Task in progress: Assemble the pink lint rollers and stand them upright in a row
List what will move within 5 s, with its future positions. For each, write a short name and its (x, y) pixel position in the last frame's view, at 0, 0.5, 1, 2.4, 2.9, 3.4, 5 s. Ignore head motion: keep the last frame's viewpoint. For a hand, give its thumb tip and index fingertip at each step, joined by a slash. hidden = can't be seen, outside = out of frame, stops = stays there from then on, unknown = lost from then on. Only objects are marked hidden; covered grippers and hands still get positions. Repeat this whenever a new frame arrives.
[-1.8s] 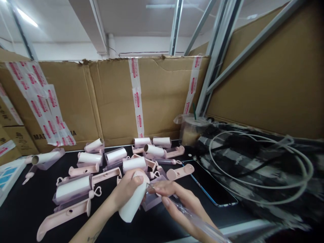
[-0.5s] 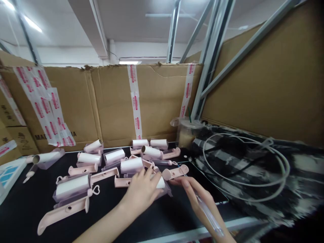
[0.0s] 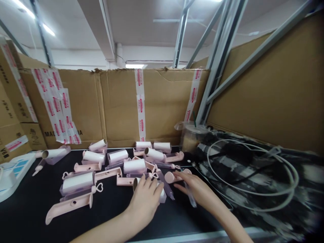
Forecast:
white lint roll: (154, 192) (146, 190) (133, 186) (130, 173) stops
clear-handled craft knife: (190, 194) (180, 195) (155, 191) (188, 207) hidden hidden hidden
pink roller frame: (177, 176) (166, 172) (163, 168) (171, 179) (171, 179) (171, 179) (169, 181)
translucent purple roller cover: (149, 193) (149, 193) (133, 197) (132, 179) stops
pink roller frame: (70, 207) (70, 207) (72, 204) (62, 217) (68, 209) (61, 209) (64, 209)
pink roller frame: (127, 181) (127, 181) (127, 181) (112, 173) stops
left hand: (160, 200)/(162, 183) (135, 210)/(127, 177) (96, 193)/(87, 174) (123, 200)/(126, 179) (53, 224)/(62, 204) (54, 217)/(47, 196) unknown
right hand: (177, 183)/(172, 175) (166, 185)/(162, 171) (143, 191)/(148, 164) (159, 189)/(149, 184) unknown

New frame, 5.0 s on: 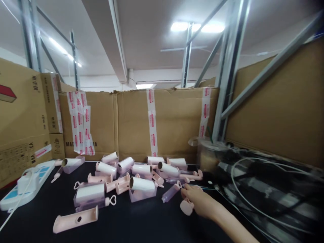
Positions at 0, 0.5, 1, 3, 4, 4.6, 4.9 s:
white lint roll: (142, 185) (142, 185) (142, 185) (142, 185) (150, 177) (141, 194) (140, 198)
pink roller frame: (187, 204) (150, 195) (139, 184) (143, 196) (148, 228) stops
purple handle with heart loop: (171, 192) (171, 192) (177, 200) hidden (130, 215) stops
right hand: (198, 203)/(184, 200) (155, 193)/(147, 182) (167, 193)/(170, 195) (151, 190)/(145, 181) (150, 178)/(151, 175) (144, 191)/(139, 186) (149, 173)/(145, 168)

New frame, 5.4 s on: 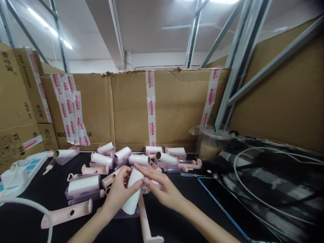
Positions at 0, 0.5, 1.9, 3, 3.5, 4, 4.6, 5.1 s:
white lint roll: (133, 192) (133, 182) (136, 177) (168, 160) (153, 172) (145, 172) (142, 175) (166, 155)
purple handle with heart loop: (124, 214) (124, 214) (124, 214) (124, 214) (124, 214) (124, 214) (124, 214) (139, 211)
round pink end cap: (138, 169) hidden (151, 176) (183, 168) (169, 173) (162, 175) (155, 185) (177, 170)
round pink end cap: hidden hidden (120, 177) (184, 236) (134, 170) (129, 169) (130, 164) (156, 141)
left hand: (142, 180)/(136, 175) (131, 167)/(128, 162) (127, 166)/(130, 168) outside/(194, 232) (134, 169)/(138, 162) (128, 168)/(132, 160) (119, 168)/(125, 155) (139, 219)/(139, 178)
right hand: (145, 181)/(136, 168) (151, 176)/(146, 176) (152, 171)/(147, 171) (181, 160)/(174, 155) (164, 165)/(160, 163) (155, 174)/(152, 165) (155, 176)/(148, 172) (179, 156)/(169, 155)

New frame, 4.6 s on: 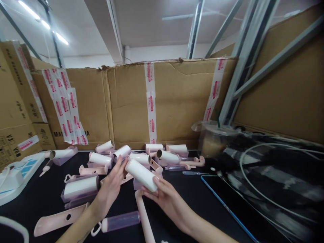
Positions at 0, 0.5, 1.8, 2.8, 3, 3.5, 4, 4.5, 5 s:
white lint roll: (142, 175) (168, 154) (143, 179) (141, 189) (141, 190) (143, 191) (144, 192) (141, 189) (139, 187)
pink roller frame: (144, 218) (144, 218) (139, 192) (142, 204) (144, 205) (146, 208) (145, 211) (140, 208) (140, 203)
purple handle with heart loop: (121, 221) (139, 216) (133, 219) (137, 224) (140, 225) (143, 227) (141, 228) (136, 230) (138, 225)
round pink end cap: (156, 187) (180, 170) hidden hidden hidden hidden hidden hidden hidden
round pink end cap: (128, 164) (156, 138) (124, 174) hidden hidden hidden hidden hidden hidden
left hand: (117, 169)/(123, 154) (139, 223)/(139, 179) (138, 184)/(129, 167) (134, 180)/(138, 183) (134, 182)/(142, 188) (135, 184)/(144, 190) (136, 184)/(144, 188) (135, 184)/(137, 180) (133, 181)/(136, 176)
right hand: (155, 177)/(148, 173) (182, 155)/(171, 154) (153, 184)/(149, 167) (155, 185)/(159, 195) (155, 182)/(161, 194) (156, 184)/(167, 193) (156, 185)/(168, 195) (154, 185)/(164, 194) (153, 218)/(149, 172)

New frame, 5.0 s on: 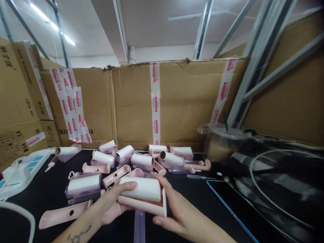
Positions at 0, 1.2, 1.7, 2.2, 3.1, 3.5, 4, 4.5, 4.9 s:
white lint roll: (141, 188) (154, 180) (152, 186) (148, 205) (145, 165) hidden hidden hidden hidden
pink roller frame: (142, 205) (160, 172) (156, 174) (151, 195) (150, 156) (137, 138) (133, 139) (135, 147) (135, 148)
purple handle with heart loop: (140, 227) (189, 162) (167, 154) (151, 175) (162, 143) (135, 127) (134, 129) (136, 138) (135, 147)
translucent purple roller cover: (151, 177) (151, 177) (154, 211) (152, 211) (148, 169) (137, 144) (133, 145) (136, 152) (137, 153)
left hand: (135, 182)/(138, 177) (134, 182)/(141, 174) (148, 226)/(142, 186) (146, 213)/(139, 182) (142, 173)/(138, 145) (126, 152)/(124, 148) (123, 155)/(123, 151) (127, 159)/(127, 147) (132, 189)/(134, 179)
right hand: (154, 221)/(152, 174) (164, 179)/(161, 167) (159, 180)/(157, 173) (156, 207)/(151, 192) (156, 165)/(151, 151) (139, 138)/(139, 136) (136, 141)/(135, 138) (138, 141)/(138, 137) (152, 173)/(148, 173)

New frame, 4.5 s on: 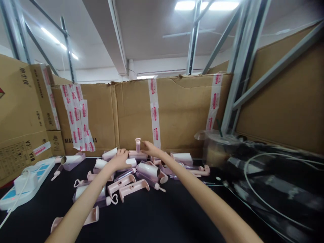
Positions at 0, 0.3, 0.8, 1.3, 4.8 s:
purple handle with heart loop: (138, 146) (138, 154) (136, 171) (144, 150) hidden
pink roller frame: (134, 189) (137, 187) (141, 196) (138, 194) (138, 194)
left hand: (131, 166)/(131, 154) (137, 195)/(138, 185) (138, 200)/(141, 195) (138, 159)/(137, 155) unknown
right hand: (141, 148)/(140, 144) (155, 179)/(151, 179) (140, 174)/(135, 166) (142, 151)/(142, 148) (154, 154)/(153, 153)

